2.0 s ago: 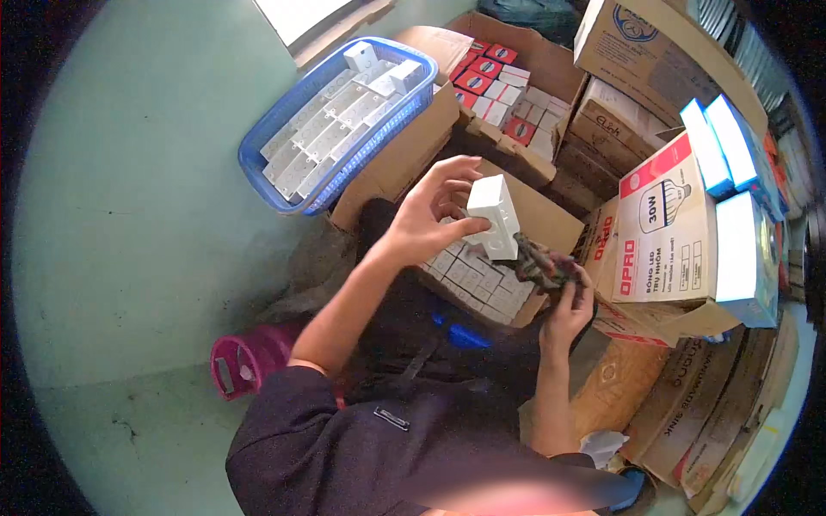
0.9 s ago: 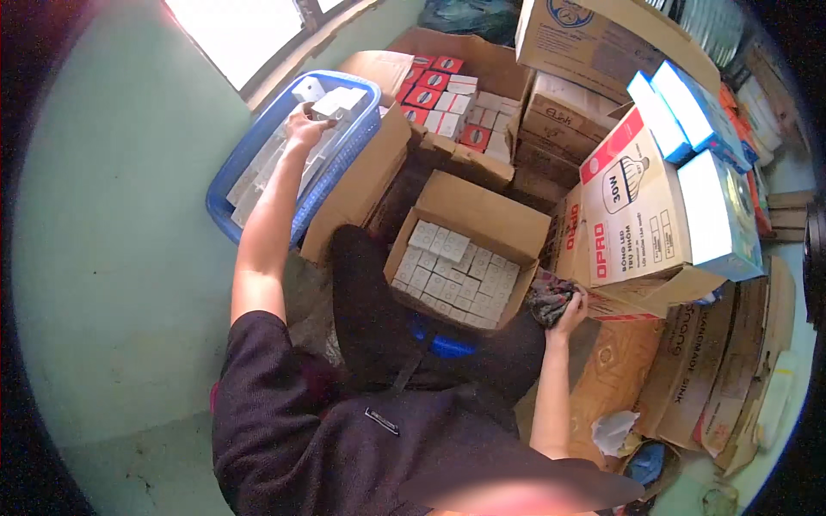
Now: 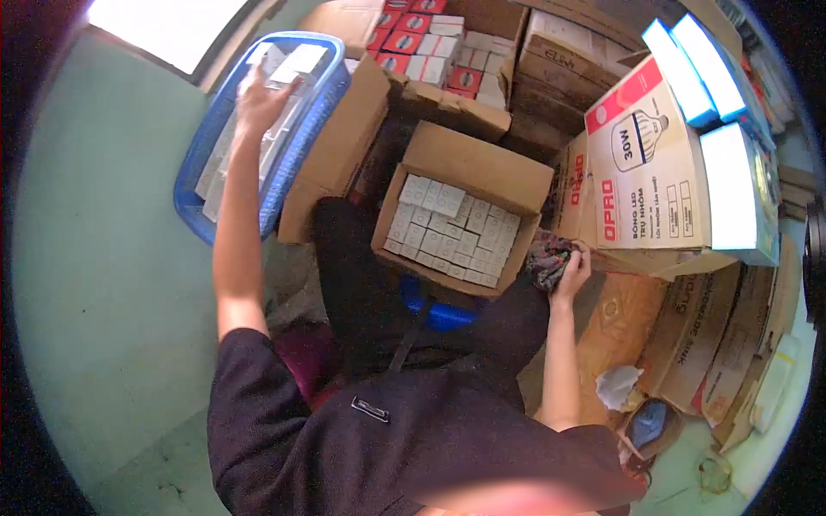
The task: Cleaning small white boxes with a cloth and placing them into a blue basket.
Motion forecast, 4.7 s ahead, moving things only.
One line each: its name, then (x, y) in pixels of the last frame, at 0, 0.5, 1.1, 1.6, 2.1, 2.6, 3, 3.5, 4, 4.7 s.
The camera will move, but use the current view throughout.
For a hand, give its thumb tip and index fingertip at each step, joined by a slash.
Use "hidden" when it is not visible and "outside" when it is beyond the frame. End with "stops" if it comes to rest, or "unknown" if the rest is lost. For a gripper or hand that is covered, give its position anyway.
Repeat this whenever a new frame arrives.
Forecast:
dark patterned cloth: (547, 261) (549, 266) (555, 267) (534, 270) (492, 294) (419, 187) (539, 294) (508, 287) (498, 266) (486, 231)
small white plastic box: (450, 201) (450, 201) (462, 209) (482, 208) (500, 234) (548, 260) (550, 246) (553, 251) (577, 243) (532, 249)
left hand: (299, 78)/(266, 56) (456, 224)/(449, 214) (456, 219)/(453, 201) (476, 216)/(480, 201) (472, 302)/(489, 255) (400, 211)/(418, 165) (489, 306)/(516, 278) (463, 285)/(506, 297) (481, 307)/(499, 299) (482, 234)/(494, 208)
right hand: (576, 251)/(573, 242) (575, 260)/(571, 250) (578, 268)/(576, 255) (533, 252)/(553, 217) (467, 282)/(535, 205) (511, 303)/(586, 219) (510, 299)/(574, 215) (520, 291)/(582, 213) (544, 268)/(614, 209) (493, 270)/(579, 202)

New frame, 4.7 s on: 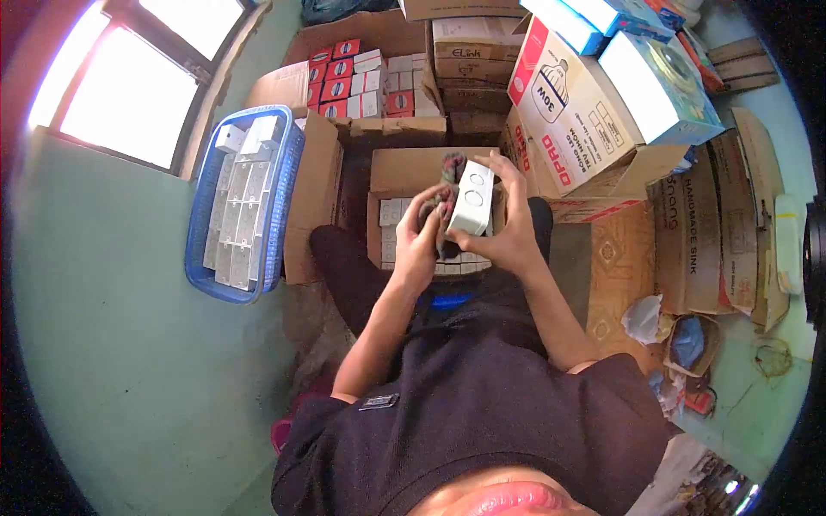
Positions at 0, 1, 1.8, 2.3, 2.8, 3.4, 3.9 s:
dark patterned cloth: (443, 206) (486, 220) (406, 258) (272, 249) (235, 198) (253, 177) (353, 205)
small white plastic box: (472, 199) hidden (447, 215) (259, 182) (234, 155) (243, 138) (242, 136)
left hand: (440, 210)/(442, 188) (476, 228)/(481, 220) (417, 247)/(405, 218) (233, 210)/(240, 204) (214, 166)/(221, 166) (236, 144)/(226, 156) (333, 175)/(340, 160)
right hand: (456, 231)/(497, 154) (475, 223)/(523, 160) (429, 243)/(452, 161) (454, 185)/(453, 159) (520, 224)/(558, 199) (518, 222)/(554, 199) (497, 219)/(511, 194)

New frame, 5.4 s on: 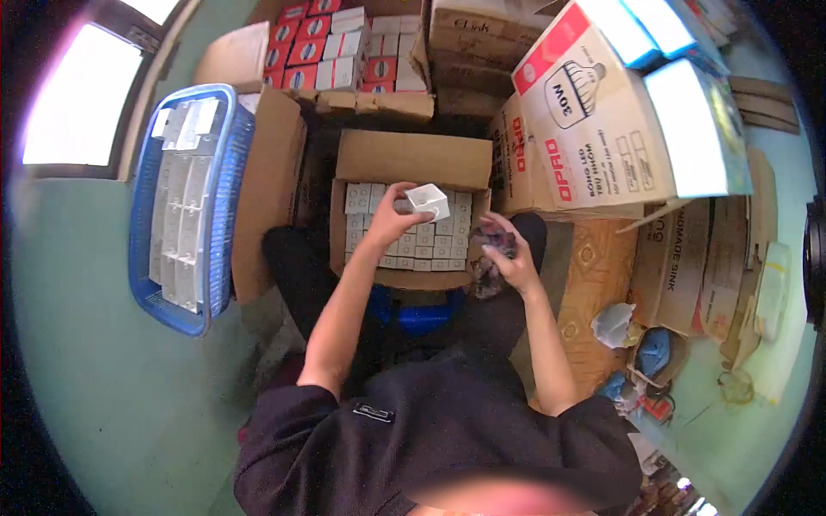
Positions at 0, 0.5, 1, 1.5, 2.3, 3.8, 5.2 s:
dark patterned cloth: (492, 252) (450, 305) (397, 283) (404, 301) (391, 236) (419, 299) (408, 268)
small white plastic box: (427, 203) (430, 269) (491, 258) (428, 321) (413, 318) (507, 235) (482, 286)
left hand: (429, 222)/(412, 188) (413, 321)/(400, 220) (361, 303)/(360, 260) (421, 273)/(436, 217) (392, 206)/(395, 163) (412, 309)/(406, 261) (412, 274)/(379, 230)
right hand: (487, 246)/(491, 216) (413, 315)/(468, 220) (463, 302)/(544, 211) (417, 338)/(450, 246) (423, 350)/(448, 253) (456, 261)/(560, 197) (455, 312)/(480, 214)

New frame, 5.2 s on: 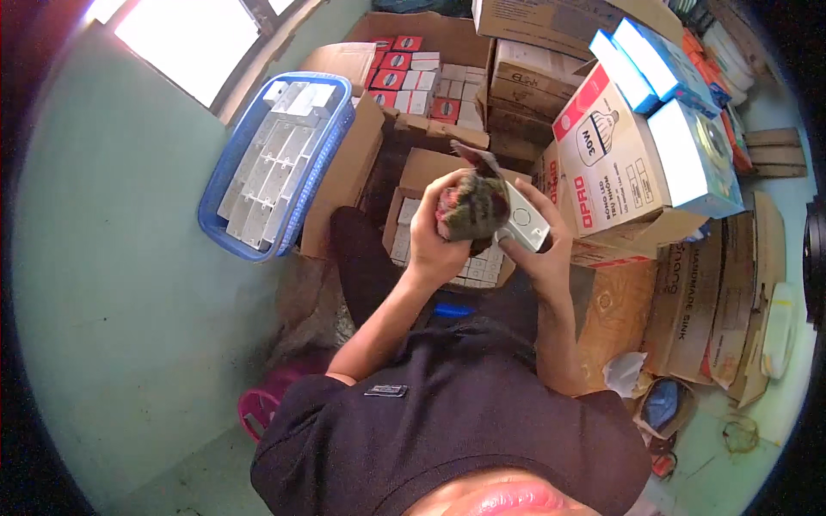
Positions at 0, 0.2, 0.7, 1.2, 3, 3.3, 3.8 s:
dark patterned cloth: (472, 205) (462, 185) (506, 251) (443, 222) (530, 264) stops
small white plastic box: (521, 219) (503, 228) (554, 184) (497, 214) (297, 130) (307, 136) (311, 129)
left hand: (473, 212)/(459, 175) (464, 199)/(460, 162) (492, 263)/(502, 237) (430, 211)/(450, 199) (310, 126)/(296, 127) (310, 145)/(293, 145) (311, 143)/(296, 140)
right hand: (502, 238)/(521, 182) (484, 254)/(499, 197) (546, 202)/(562, 182) (480, 244)/(518, 199) (542, 248)/(549, 260) stops

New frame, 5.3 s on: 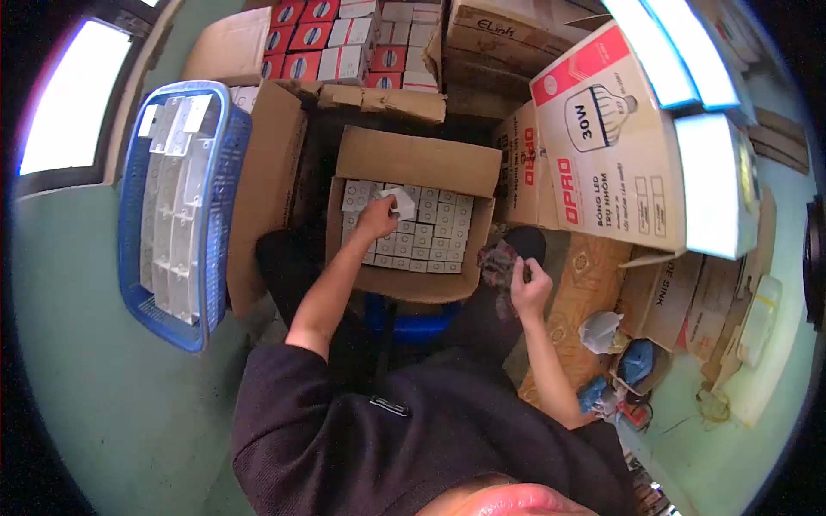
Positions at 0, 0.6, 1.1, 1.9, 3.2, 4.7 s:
dark patterned cloth: (498, 271) (487, 312) (468, 291) (396, 233) (388, 283) (392, 329)
small white plastic box: (399, 203) (447, 239) (440, 273) (388, 339) (435, 270) (416, 273)
left hand: (394, 215)/(391, 206) (433, 326)/(431, 307) (449, 345)/(438, 284) (406, 243)/(394, 223) (395, 294)/(402, 253) (417, 321)/(407, 305)
right hand: (520, 260)/(522, 269) (427, 345)/(525, 250) (414, 369)/(504, 291) (402, 411)/(406, 350) (422, 351)/(487, 271) (407, 349)/(424, 279)

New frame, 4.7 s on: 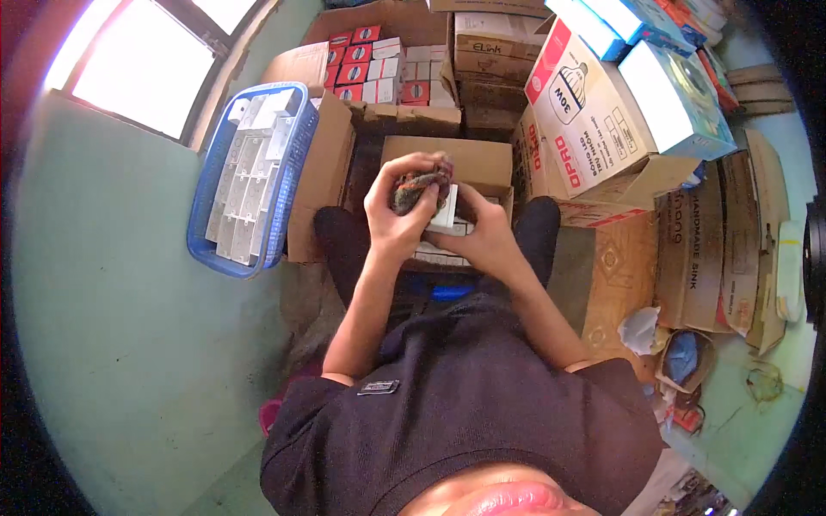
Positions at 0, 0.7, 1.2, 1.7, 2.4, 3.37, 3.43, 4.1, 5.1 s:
dark patterned cloth: (418, 191) (454, 192) (467, 174) (440, 181) (435, 268) (541, 242) (551, 246) (539, 258) (550, 278)
small white plastic box: (443, 208) (480, 202) (508, 198) (502, 194) (476, 218) (232, 153) (232, 147) (239, 147) (214, 168)
left hand: (435, 186)/(427, 166) (468, 216)/(479, 177) (483, 203)/(480, 152) (445, 183)/(435, 141) (442, 229)/(442, 189) (225, 161)/(205, 164) (227, 153)/(210, 158) (236, 150)/(226, 162) (406, 216)/(408, 221)
right hand: (433, 236)/(444, 182) (441, 230)/(456, 170) (490, 203)/(486, 174) (527, 175)/(487, 157) (496, 192)/(464, 192) (541, 200)/(534, 208) (557, 206)/(549, 215) (542, 221)/(539, 222) (548, 233)/(546, 251)

